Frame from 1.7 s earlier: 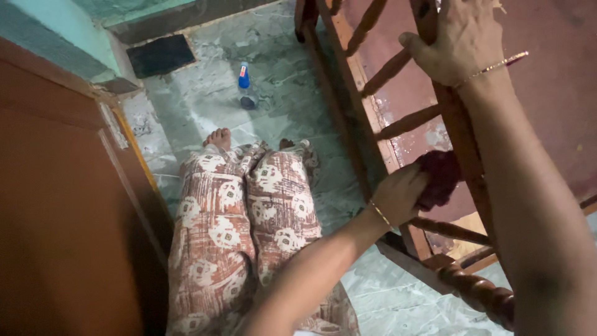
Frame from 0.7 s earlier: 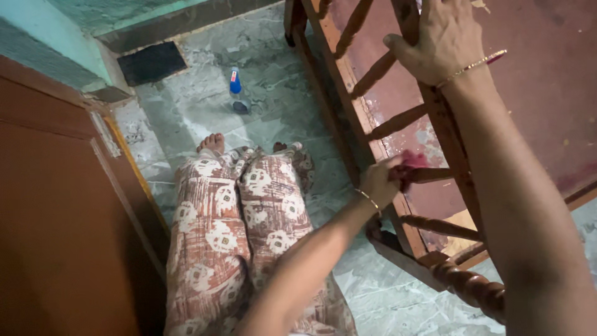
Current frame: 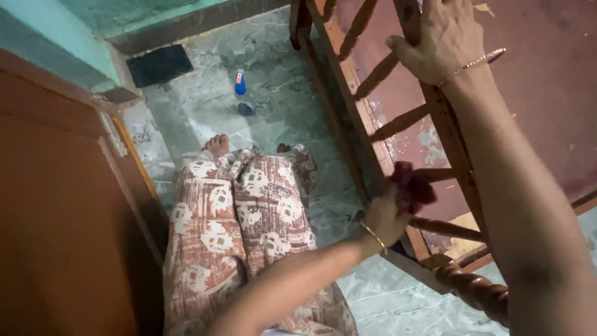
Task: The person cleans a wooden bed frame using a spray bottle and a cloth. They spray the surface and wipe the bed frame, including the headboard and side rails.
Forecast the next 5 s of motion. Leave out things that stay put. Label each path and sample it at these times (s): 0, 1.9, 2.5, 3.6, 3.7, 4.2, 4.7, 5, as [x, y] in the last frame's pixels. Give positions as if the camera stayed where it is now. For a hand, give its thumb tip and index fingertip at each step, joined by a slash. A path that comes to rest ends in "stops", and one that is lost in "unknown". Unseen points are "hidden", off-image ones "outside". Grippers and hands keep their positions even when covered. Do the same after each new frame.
maroon cloth: [411, 187] [378, 178] [402, 206] [381, 189] [381, 188] [371, 223] [409, 233] [400, 236]
left hand: [406, 214]/[400, 184] [368, 195]/[369, 183] [387, 202]/[401, 199] [372, 196]/[372, 186] [370, 194]/[373, 179] [372, 193]/[373, 176] [387, 199]/[384, 184] [382, 197]/[380, 177]
right hand: [395, 44]/outside [392, 30]/[410, 18] [379, 215]/[409, 202] [396, 192]/[405, 184] [389, 201]/[397, 190] [378, 242]/[383, 221] [418, 226]/[429, 216] [411, 243]/[419, 229]

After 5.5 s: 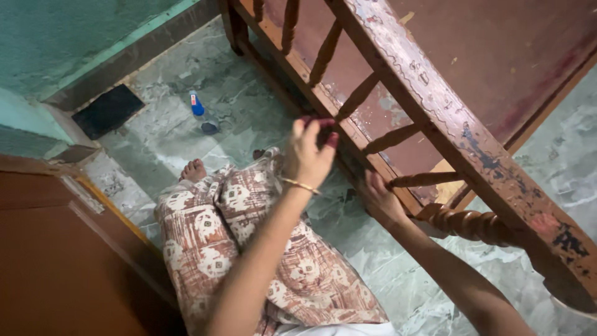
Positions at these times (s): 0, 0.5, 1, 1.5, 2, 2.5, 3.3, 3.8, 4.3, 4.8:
maroon cloth: [393, 202] [393, 204] [388, 190] [369, 163] [350, 136] [330, 108] [289, 67] [247, 2] [256, 11] [260, 36]
left hand: [335, 137]/[327, 123] [324, 146]/[311, 128] [325, 147]/[311, 130] [320, 145]/[308, 126] [321, 135]/[307, 124] [292, 113]/[282, 98] [226, 69]/[210, 58] [226, 63]/[207, 51] [218, 58]/[200, 45] [213, 58]/[195, 47]
right hand: [366, 197]/[358, 177] [386, 220]/[380, 204] [375, 212]/[367, 194] [333, 146]/[331, 128] [365, 199]/[357, 172] [323, 132]/[321, 112] [274, 74]/[274, 57] [234, 24]/[235, 10] [241, 35]/[242, 23] [247, 57]/[245, 43]

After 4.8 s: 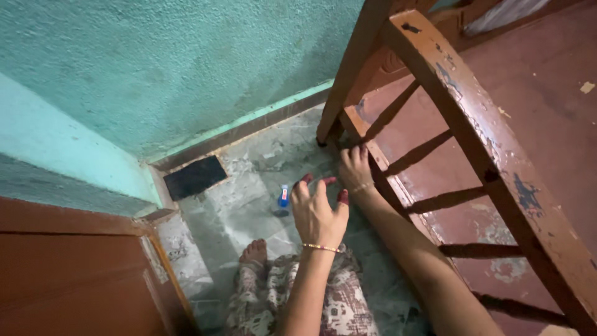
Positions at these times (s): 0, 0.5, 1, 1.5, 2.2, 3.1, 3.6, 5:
maroon cloth: [359, 149] [382, 155] [381, 167] [402, 183] [402, 239] outside outside [457, 311]
left hand: [344, 192]/[329, 179] [347, 194]/[333, 181] [347, 193]/[334, 180] [349, 195]/[336, 181] [346, 196]/[336, 184] outside/[482, 319] outside [425, 287]/[440, 267]
right hand: [343, 164]/[344, 152] [360, 163]/[360, 158] [358, 184]/[359, 179] [380, 193]/[378, 185] [404, 262]/[400, 251] outside outside outside/[465, 305]

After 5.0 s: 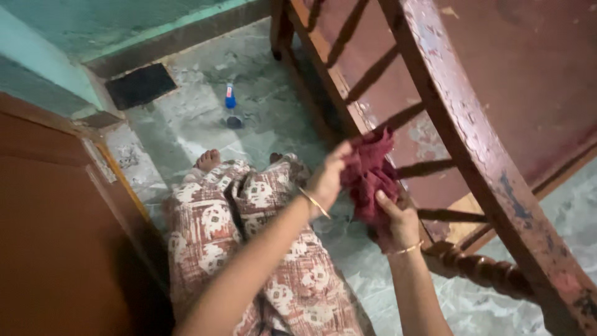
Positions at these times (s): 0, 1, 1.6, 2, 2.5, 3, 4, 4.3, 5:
maroon cloth: [371, 175] [258, 88] [273, 81] [258, 49] [286, 89] [281, 60] [275, 88] [273, 85] [264, 77]
spray bottle with blue nozzle: [230, 105] [230, 105] [230, 105] [230, 105] hidden hidden [238, 90] [247, 90] [238, 84]
left hand: [347, 158]/[362, 141] [250, 65]/[259, 45] [270, 82]/[267, 62] [249, 55]/[253, 41] [233, 81]/[219, 74] [253, 93]/[241, 75] [253, 86]/[250, 82] [255, 94]/[253, 92] [246, 87]/[242, 81]
right hand: [378, 193]/[380, 172] [274, 111]/[265, 97] [266, 53]/[266, 27] [287, 68]/[292, 68] [289, 96]/[290, 88] [293, 75]/[284, 68] [287, 88]/[284, 86] [287, 86]/[285, 85] [272, 77]/[269, 76]

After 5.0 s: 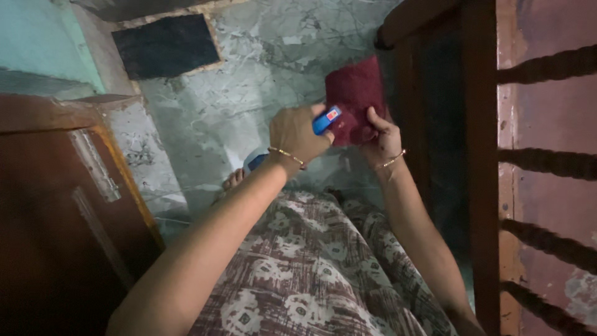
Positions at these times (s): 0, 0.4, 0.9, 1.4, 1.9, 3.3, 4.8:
maroon cloth: [355, 99] [356, 97] [410, 19] [399, 81] [402, 91] [412, 189] [416, 257]
spray bottle with blue nozzle: [320, 125] [318, 126] [295, 105] [290, 98] [287, 98] [394, 288] [462, 262]
left hand: [330, 130]/[326, 116] [326, 133]/[322, 121] [296, 113]/[294, 95] [285, 109]/[287, 88] [286, 109]/[286, 87] [418, 268]/[407, 244] [464, 248]/[469, 224]
right hand: [371, 107]/[363, 97] [371, 105]/[362, 95] [384, 55]/[385, 38] [387, 114]/[390, 97] [397, 123]/[396, 104] [390, 221]/[393, 199] [411, 283]/[409, 263]

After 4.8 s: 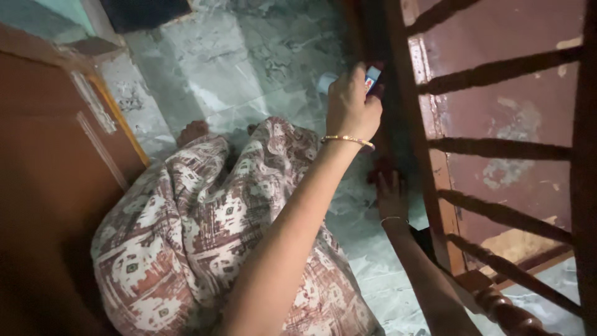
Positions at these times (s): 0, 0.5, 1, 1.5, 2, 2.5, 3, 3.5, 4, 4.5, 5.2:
maroon cloth: [383, 172] [383, 171] [391, 175] [392, 208] [400, 237] [399, 238] [435, 268] [473, 269] [459, 257] [413, 167] outside
spray bottle with blue nozzle: [368, 82] [373, 128] [387, 170] [384, 178] [381, 180] [388, 203] [400, 226] [397, 218] [388, 203] [371, 186] [353, 150]
left hand: [378, 87]/[376, 62] [375, 134]/[373, 119] [392, 176]/[390, 157] [382, 187]/[382, 172] [381, 189]/[385, 172] [391, 209]/[395, 193] [401, 235]/[403, 218] [398, 225]/[399, 208] [396, 211]/[387, 198] [391, 198]/[376, 164] [372, 157]/[361, 136]
right hand: [381, 195]/[378, 178] [377, 201]/[382, 176] [377, 192]/[377, 176] [385, 218]/[387, 204] [392, 248]/[387, 238] [401, 234]/[393, 236] [436, 283]/[439, 271] [448, 277]/[460, 259] [427, 272]/[427, 255] [421, 198]/[424, 161] [567, 27]/outside

